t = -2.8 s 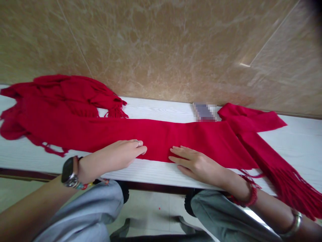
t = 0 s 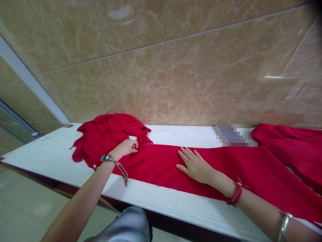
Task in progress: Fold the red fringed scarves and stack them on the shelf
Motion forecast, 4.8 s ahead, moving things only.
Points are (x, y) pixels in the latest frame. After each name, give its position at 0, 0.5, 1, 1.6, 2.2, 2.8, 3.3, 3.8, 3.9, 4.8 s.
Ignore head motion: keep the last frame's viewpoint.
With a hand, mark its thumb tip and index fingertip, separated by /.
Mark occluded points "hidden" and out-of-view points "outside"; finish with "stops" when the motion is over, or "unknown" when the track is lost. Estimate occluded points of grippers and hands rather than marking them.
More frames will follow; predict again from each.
red fringed scarf: (162, 165) (162, 164) (162, 164) (166, 165) (167, 166) (173, 164) (172, 166) (172, 165) (172, 166) (181, 168)
left hand: (136, 150)/(136, 150) (136, 137)/(137, 140) (137, 147)/(141, 142) (151, 162)/(160, 154) (169, 159)/(168, 148) (170, 172)/(169, 154) unknown
right hand: (176, 165)/(178, 151) (176, 165)/(178, 151) (176, 165)/(178, 151) (176, 165)/(178, 150) (174, 175)/(172, 158) (176, 178)/(179, 155) (176, 179)/(180, 155) (174, 182)/(176, 158) (173, 184)/(174, 159) (184, 170)/(185, 153)

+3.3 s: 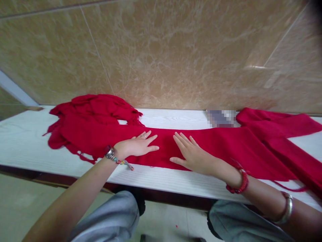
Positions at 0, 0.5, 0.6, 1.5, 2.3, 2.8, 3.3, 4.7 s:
red fringed scarf: (164, 148) (164, 148) (164, 148) (172, 149) (184, 149) (184, 149) (183, 149) (171, 146)
right hand: (168, 160)/(172, 138) (166, 162)/(168, 140) (165, 164)/(166, 141) (176, 151)/(177, 136) (209, 143)/(206, 132) (207, 140)/(208, 127) (228, 142)/(223, 135) (175, 170)/(168, 163)

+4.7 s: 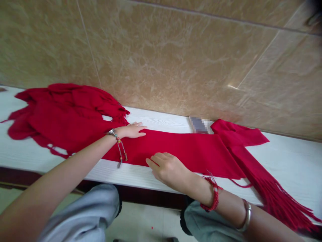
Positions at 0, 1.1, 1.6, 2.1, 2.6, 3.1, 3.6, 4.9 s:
red fringed scarf: (153, 147) (151, 149) (157, 146) (158, 147) (158, 147) (158, 146) (156, 145) (160, 145)
left hand: (145, 134)/(146, 128) (147, 140)/(150, 138) (145, 160)/(147, 163) (146, 160)/(149, 163) (147, 162)/(150, 164) (148, 163)/(149, 165) (137, 158)/(140, 161) (144, 157)/(146, 151)
right hand: (154, 169)/(147, 162) (158, 163)/(158, 168) (167, 162)/(168, 167) (174, 160)/(175, 168) (169, 164)/(169, 166) (165, 163)/(167, 169) (154, 162)/(156, 168) (162, 165)/(161, 167)

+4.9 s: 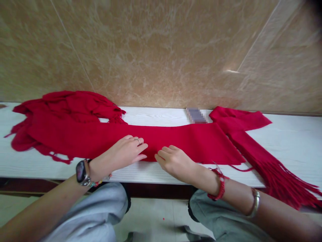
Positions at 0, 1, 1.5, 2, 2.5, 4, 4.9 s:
red fringed scarf: (157, 141) (152, 142) (159, 133) (200, 124) (208, 140) (173, 141) (160, 147)
left hand: (143, 155)/(144, 148) (154, 129)/(155, 128) (161, 116)/(158, 118) (205, 100)/(202, 101) (220, 120)/(216, 120) (156, 157)/(170, 156) (111, 145)/(122, 140)
right hand: (160, 160)/(160, 162) (152, 158)/(150, 165) (162, 149)/(162, 155) (240, 139)/(233, 137) (248, 152)/(251, 162) (192, 161)/(187, 158) (154, 128)/(154, 130)

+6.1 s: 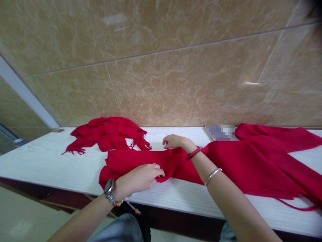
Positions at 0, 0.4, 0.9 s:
red fringed scarf: (190, 168) (199, 158) (182, 165)
left hand: (158, 179)/(166, 180) (122, 153)/(116, 155) (100, 118)/(97, 114)
right hand: (166, 149)/(163, 146) (155, 148)/(151, 147) (152, 148)/(150, 151)

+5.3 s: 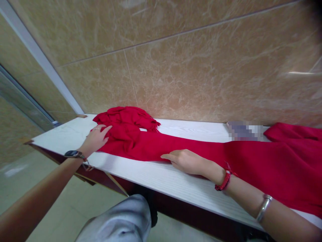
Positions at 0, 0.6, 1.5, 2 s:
red fringed scarf: (194, 148) (201, 150) (197, 151) (190, 155)
left hand: (108, 138)/(112, 129) (119, 144)/(123, 144) (117, 153)/(125, 148) (182, 150)/(185, 141)
right hand: (172, 161)/(161, 158) (175, 160)/(165, 161) (177, 171)/(175, 173) (195, 166)/(192, 150)

